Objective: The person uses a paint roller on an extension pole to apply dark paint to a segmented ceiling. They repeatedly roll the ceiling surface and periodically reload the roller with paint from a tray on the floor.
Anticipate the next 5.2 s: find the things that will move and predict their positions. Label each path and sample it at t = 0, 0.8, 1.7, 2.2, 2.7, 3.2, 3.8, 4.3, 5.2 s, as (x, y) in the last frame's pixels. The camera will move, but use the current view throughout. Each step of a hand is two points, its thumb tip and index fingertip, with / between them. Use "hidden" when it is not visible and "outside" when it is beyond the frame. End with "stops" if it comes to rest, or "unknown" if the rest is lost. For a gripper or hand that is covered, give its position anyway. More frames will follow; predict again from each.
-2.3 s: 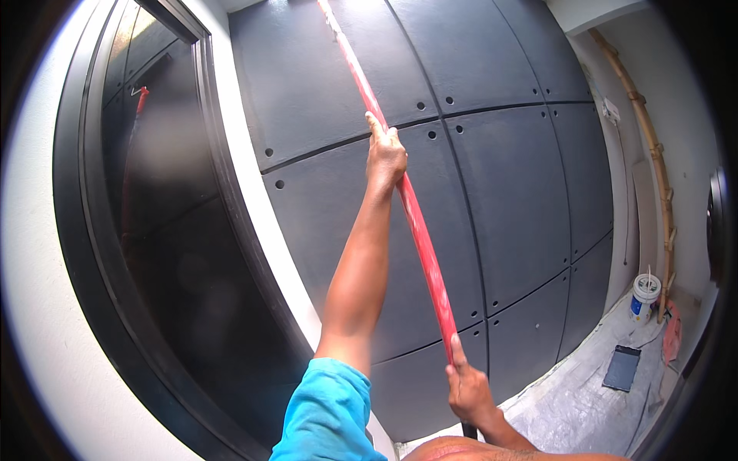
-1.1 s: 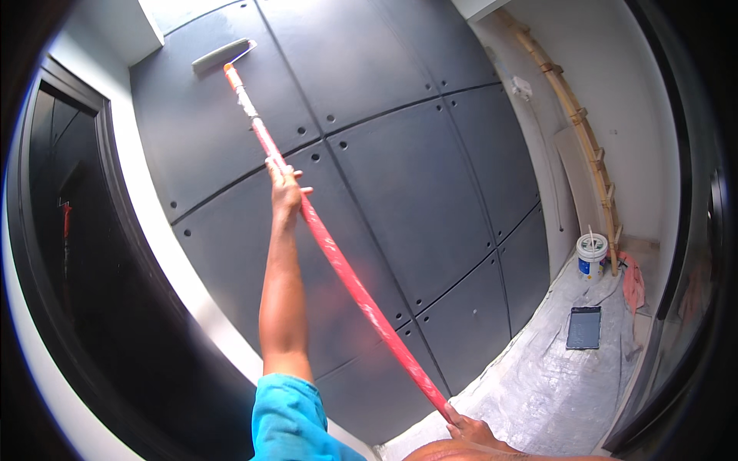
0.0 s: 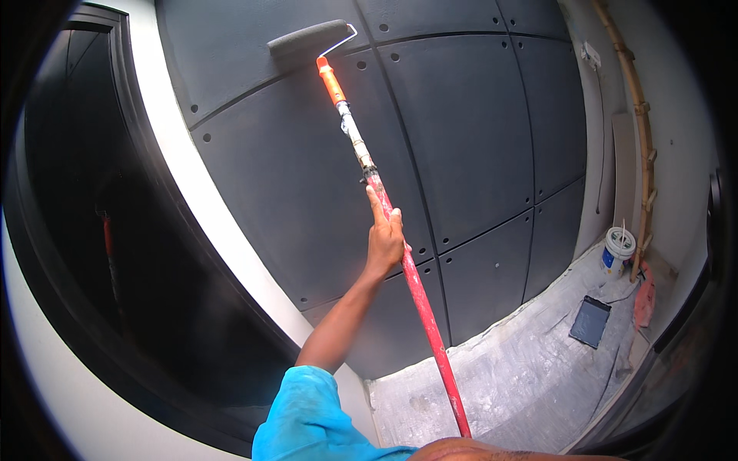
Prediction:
paint roller on red extension pole: (408, 263) (389, 79) (359, 48) (382, 52) (369, 31) (406, 123) (443, 254) (454, 256) (424, 287)
left hand: (395, 212)/(362, 189) (381, 48)/(345, 40) (380, 79)/(342, 65) (406, 82)/(364, 67) (382, 42)/(351, 42) (387, 69)/(363, 67) (436, 197)/(411, 181) (449, 206)/(428, 191) (407, 217)/(397, 210)
right hand: (459, 443)/(465, 429) (474, 335)/(489, 298) (436, 288)/(452, 243) (470, 302)/(485, 261) (454, 254)/(467, 208) (483, 384)/(494, 359) (496, 437)/(503, 421) (503, 434)/(508, 423) (457, 381)/(459, 375)

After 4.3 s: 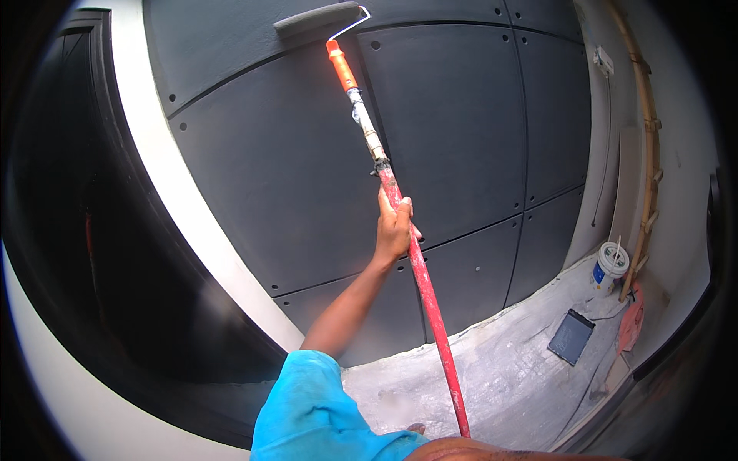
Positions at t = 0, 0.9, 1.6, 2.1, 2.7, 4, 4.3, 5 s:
paint roller on red extension pole: (415, 254) (371, 284) (336, 277) (332, 262) (324, 278) (422, 342) (399, 248) (408, 177)
left hand: (406, 199)/(388, 180) (351, 208)/(346, 199) (308, 204)/(312, 197) (304, 190)/(309, 185) (294, 216)/(298, 208) unknown
right hand: (454, 445)/(461, 434) (403, 386)/(407, 380) (369, 373)/(376, 367) (368, 361)/(375, 359) (364, 374)/(371, 367) (408, 342)/(421, 344) (413, 354)/(424, 350) (446, 379)/(455, 374)

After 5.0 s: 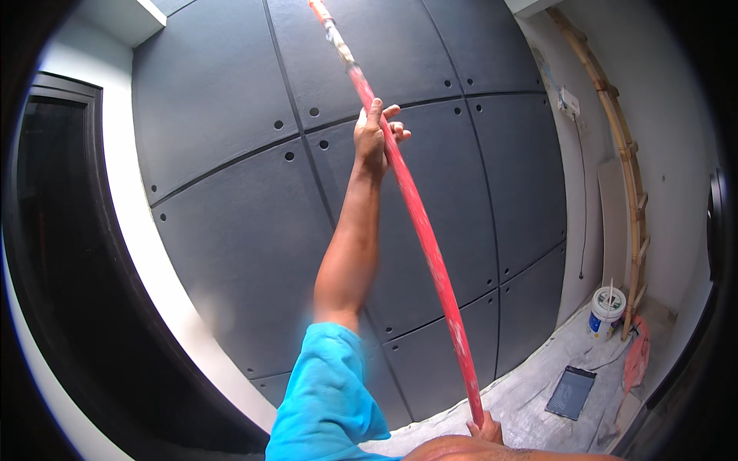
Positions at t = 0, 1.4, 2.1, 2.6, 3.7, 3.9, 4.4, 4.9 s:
paint roller on red extension pole: (398, 164) (393, 130) (436, 309) (437, 303) (383, 97) (371, 56) (379, 26) (388, 39)
left hand: (373, 100)/(382, 103) (386, 87)/(362, 92) (431, 250)/(408, 230) (429, 241)/(408, 222) (383, 85)/(357, 90) (383, 69)/(359, 74) (398, 48)/(398, 56) (399, 50)/(383, 51)
right hand: (468, 422)/(478, 415) (477, 404)/(489, 378) outside outside (484, 414)/(504, 372) (477, 350)/(498, 295) (476, 241)/(489, 194) (487, 254)/(495, 217)

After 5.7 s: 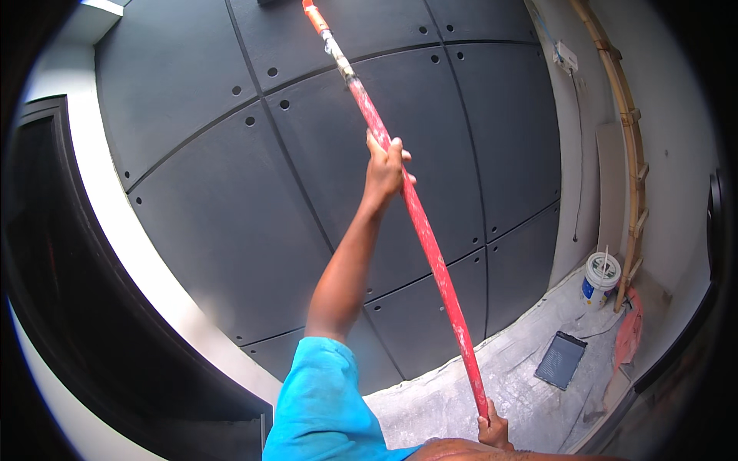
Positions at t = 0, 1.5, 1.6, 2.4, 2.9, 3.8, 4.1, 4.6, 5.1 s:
paint roller on red extension pole: (406, 187) (392, 66) (391, 50) (402, 8) (443, 10) (424, 3) (416, 18) (437, 109) (469, 228)
left hand: (396, 139)/(367, 127) (397, 52)/(367, 48) (398, 46)/(369, 43) (414, 18)/(403, 19) (448, 23)/(450, 20) (426, 14)/(416, 9) (416, 22)/(398, 15) (423, 62)/(387, 52) (482, 195)/(447, 176)
right hand: (480, 419)/(490, 398) (482, 346)/(492, 308) (484, 333)/(494, 292) (494, 198)/(495, 156) (536, 253)/(523, 226) (502, 183)/(505, 151) (500, 211)/(503, 178) (518, 348)/(521, 323) (529, 405)/(533, 402)

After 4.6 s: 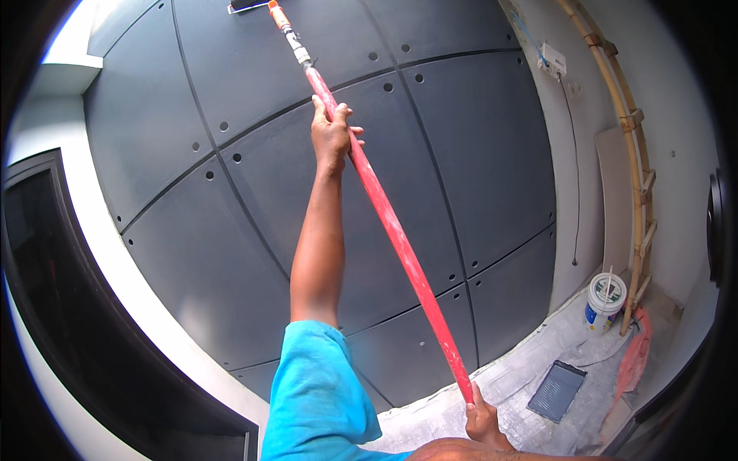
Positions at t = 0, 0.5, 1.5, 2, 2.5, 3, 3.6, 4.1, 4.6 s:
paint roller on red extension pole: (360, 161) (424, 277) (404, 242) (340, 106) (334, 34) (349, 105) (341, 43) (359, 37) (367, 68)
left hand: (348, 106)/(316, 98) (424, 250)/(387, 229) (399, 199)/(363, 181) (350, 100)/(317, 86) (373, 52)/(337, 44) (392, 185)/(353, 154) (365, 65)/(332, 50) (381, 60)/(348, 46) (395, 112)/(361, 88)
right hand: (468, 405)/(475, 381) (495, 452)/(502, 449) (475, 445)/(484, 436) (432, 359)/(446, 349) (444, 221)/(455, 228) (426, 347)/(437, 337) (422, 230)/(432, 231) (447, 227)/(455, 227) (442, 290)/(447, 285)

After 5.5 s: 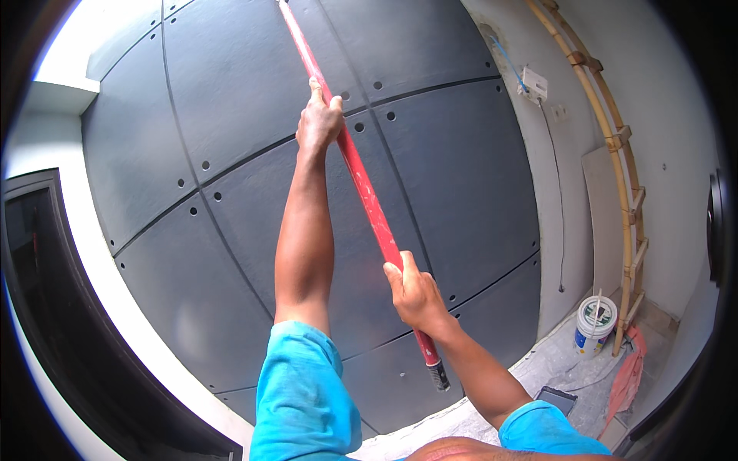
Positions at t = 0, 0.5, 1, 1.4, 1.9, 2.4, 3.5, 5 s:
paint roller on red extension pole: (316, 76) (333, 85) (360, 152) (399, 239) (437, 330) (438, 326) (415, 289) (539, 454)
left hand: (340, 102)/(312, 87) (353, 114)/(322, 95) (351, 119)/(330, 109) (376, 173)/(354, 161) (424, 271)/(399, 255) (424, 266)/(397, 251) (383, 183)/(379, 182) (574, 384)/(578, 398)
right hand: (392, 272)/(398, 270) (411, 287)/(417, 285) (445, 381)/(450, 370) (483, 452)/(487, 445) outside outside (477, 456)/(484, 456) outside

